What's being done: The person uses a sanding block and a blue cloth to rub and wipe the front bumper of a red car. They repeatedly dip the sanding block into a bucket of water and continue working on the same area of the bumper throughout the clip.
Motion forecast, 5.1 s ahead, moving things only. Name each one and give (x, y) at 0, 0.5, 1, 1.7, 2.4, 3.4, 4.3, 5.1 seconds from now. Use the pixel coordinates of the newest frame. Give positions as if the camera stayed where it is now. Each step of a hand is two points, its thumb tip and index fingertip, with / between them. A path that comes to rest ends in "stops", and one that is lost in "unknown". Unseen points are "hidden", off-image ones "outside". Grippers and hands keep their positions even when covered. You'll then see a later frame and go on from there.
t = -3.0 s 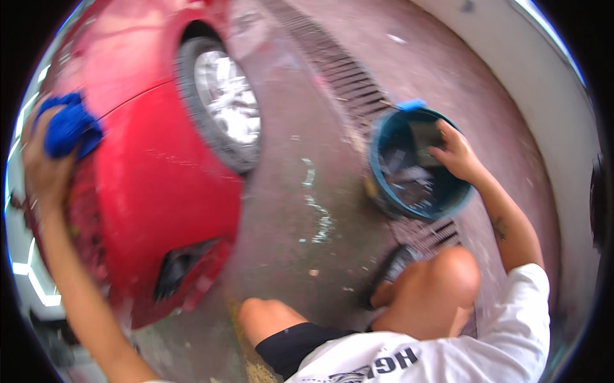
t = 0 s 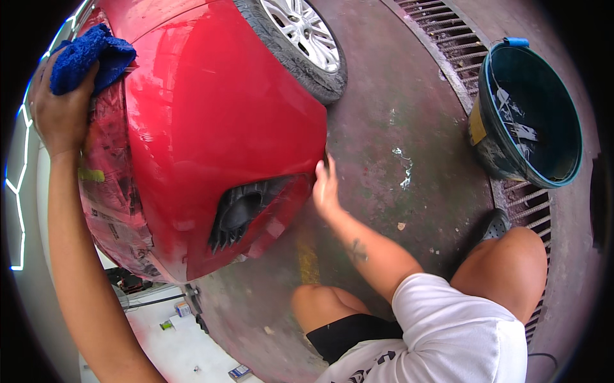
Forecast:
blue microfiber cloth: hidden (97, 52) (100, 47) (96, 55) (99, 52) (96, 56) (98, 64) (90, 66)
gray sandpaper sanding block: (326, 165) (329, 129) (325, 100) (324, 130) (310, 105) (244, 25) (217, 21) (148, 78)
right hand: (319, 159)/(324, 148) (322, 139)/(332, 125) (315, 101)/(328, 96) (314, 135)/(329, 121) (300, 113)/(309, 92) (240, 46)/(251, 17) (215, 46)/(221, 13) (141, 99)/(142, 61)

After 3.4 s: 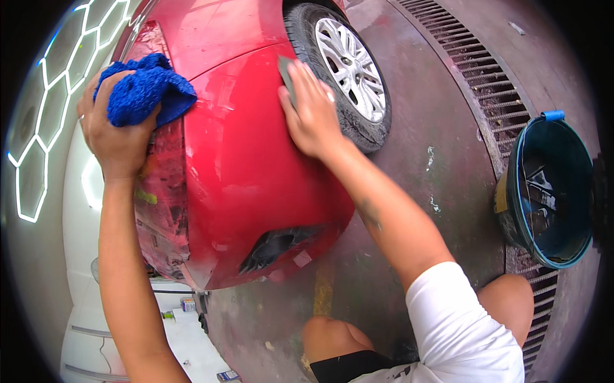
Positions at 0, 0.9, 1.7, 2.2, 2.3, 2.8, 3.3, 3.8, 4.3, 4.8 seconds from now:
blue microfiber cloth: (147, 91) (149, 100) (141, 101) (146, 91) (149, 88) (134, 98) (140, 92) (143, 89) (142, 96) (146, 85)
gray sandpaper sanding block: (290, 79) (265, 73) (198, 125) (266, 71) (274, 68) (228, 102) (215, 170) (215, 135) (213, 108) (291, 64)
right hand: (285, 101)/(296, 72) (261, 100)/(269, 65) (191, 144)/(192, 105) (240, 87)/(256, 56) (251, 76)/(271, 50) (227, 118)/(224, 84) (200, 183)/(197, 137) (198, 161)/(199, 119) (199, 129)/(206, 86) (263, 66)/(277, 44)

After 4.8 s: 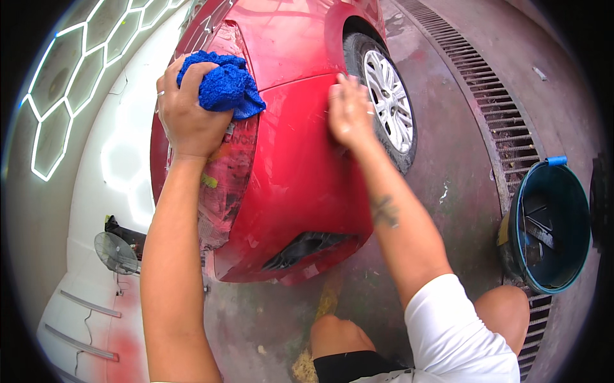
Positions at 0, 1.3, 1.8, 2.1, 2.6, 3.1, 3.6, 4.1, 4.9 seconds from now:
blue microfiber cloth: (224, 85) (226, 88) (222, 91) (227, 89) (223, 94) (220, 99) (223, 92) (219, 97) (225, 91)
gray sandpaper sanding block: (342, 96) (273, 188) (287, 98) (306, 209) (294, 204) (290, 163) (315, 100) (272, 130) (346, 103)
left hand: (221, 92)/(211, 68) (231, 91)/(218, 71) (228, 91)/(215, 75) (236, 98)/(218, 75) (227, 98)/(214, 76) stops
right hand: (320, 93)/(332, 76) (255, 208)/(258, 170) (273, 111)/(280, 86) (286, 225)/(294, 189) (273, 214)/(285, 173) (270, 176)/(287, 137) (292, 102)/(316, 83) (256, 134)/(280, 98) (330, 108)/(341, 86)

